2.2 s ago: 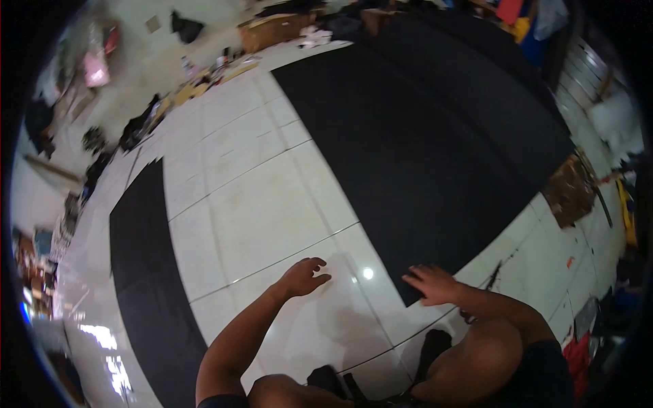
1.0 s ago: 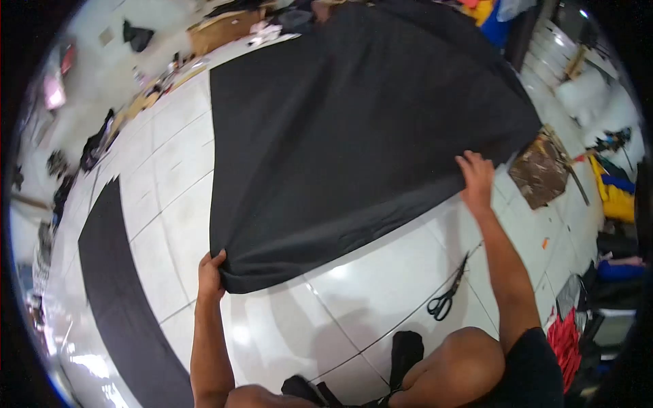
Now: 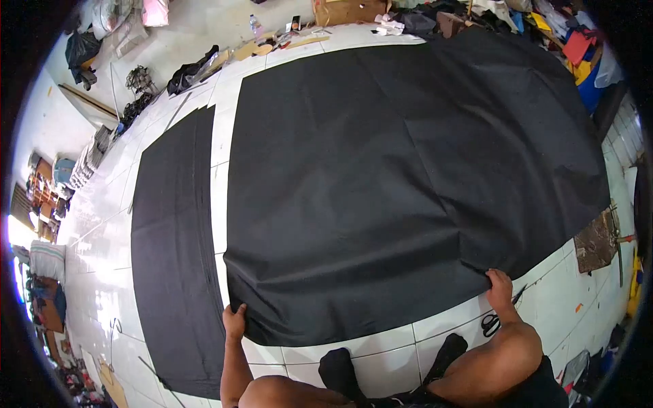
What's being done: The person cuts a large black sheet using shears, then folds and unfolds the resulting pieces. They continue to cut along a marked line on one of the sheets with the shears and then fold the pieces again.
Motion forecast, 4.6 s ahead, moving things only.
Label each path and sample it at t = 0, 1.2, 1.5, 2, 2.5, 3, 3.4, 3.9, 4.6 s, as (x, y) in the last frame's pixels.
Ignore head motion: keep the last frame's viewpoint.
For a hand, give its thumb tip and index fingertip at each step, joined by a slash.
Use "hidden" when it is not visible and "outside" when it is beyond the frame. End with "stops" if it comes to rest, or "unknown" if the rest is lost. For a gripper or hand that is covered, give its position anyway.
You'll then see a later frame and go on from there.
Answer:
large black fabric sheet: (413, 184) (404, 191) (371, 197) (346, 199) stops
black fabric panel with chalk lines: (173, 250) (173, 250) (173, 250) (173, 250) (168, 271) (177, 253) (230, 257) (268, 242) (304, 218)
left hand: (244, 305)/(241, 303) (239, 315)/(232, 312) (238, 319)/(231, 317) (219, 324)/(210, 325) (215, 330)/(209, 329) (235, 284)/(234, 285) (342, 345)/(347, 340) (240, 331)/(221, 333) (229, 254)/(221, 254)
right hand: (494, 283)/(490, 272) (498, 288)/(498, 269) (495, 290)/(496, 268) (500, 286)/(503, 267) (500, 278)/(503, 266) (433, 250)/(436, 237) (343, 279)/(361, 273) (396, 301)/(405, 298) (389, 234)/(401, 228)

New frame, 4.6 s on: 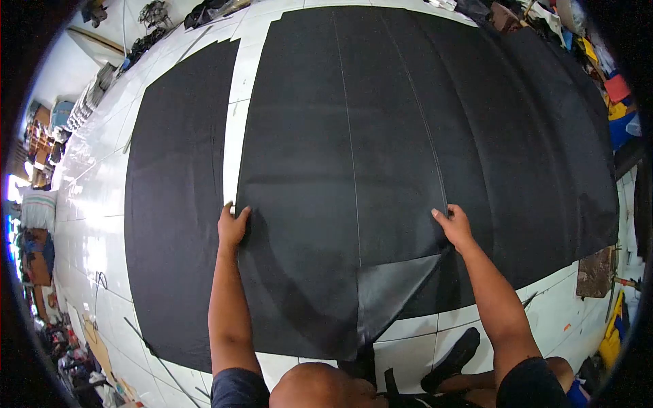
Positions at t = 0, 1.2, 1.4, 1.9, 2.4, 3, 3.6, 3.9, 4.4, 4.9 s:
black fabric panel with chalk lines: (354, 178) (367, 161) (369, 162) (369, 162) (368, 186) (371, 190) (369, 165) (362, 161) stops
left hand: (244, 209)/(233, 207) (254, 250)/(242, 238) (257, 266)/(246, 254) (254, 266)/(245, 259) (251, 269)/(238, 268) (249, 275)/(247, 276) (255, 314)/(249, 313) (254, 316)/(251, 314) (252, 315)/(252, 318) (251, 314)/(252, 320)
right hand: (437, 214)/(446, 209) (452, 248)/(457, 247) (453, 257)/(461, 255) (450, 255)/(459, 253) (450, 262)/(460, 260) (449, 266)/(459, 264) (452, 263)/(463, 265) (452, 253)/(460, 257) stops

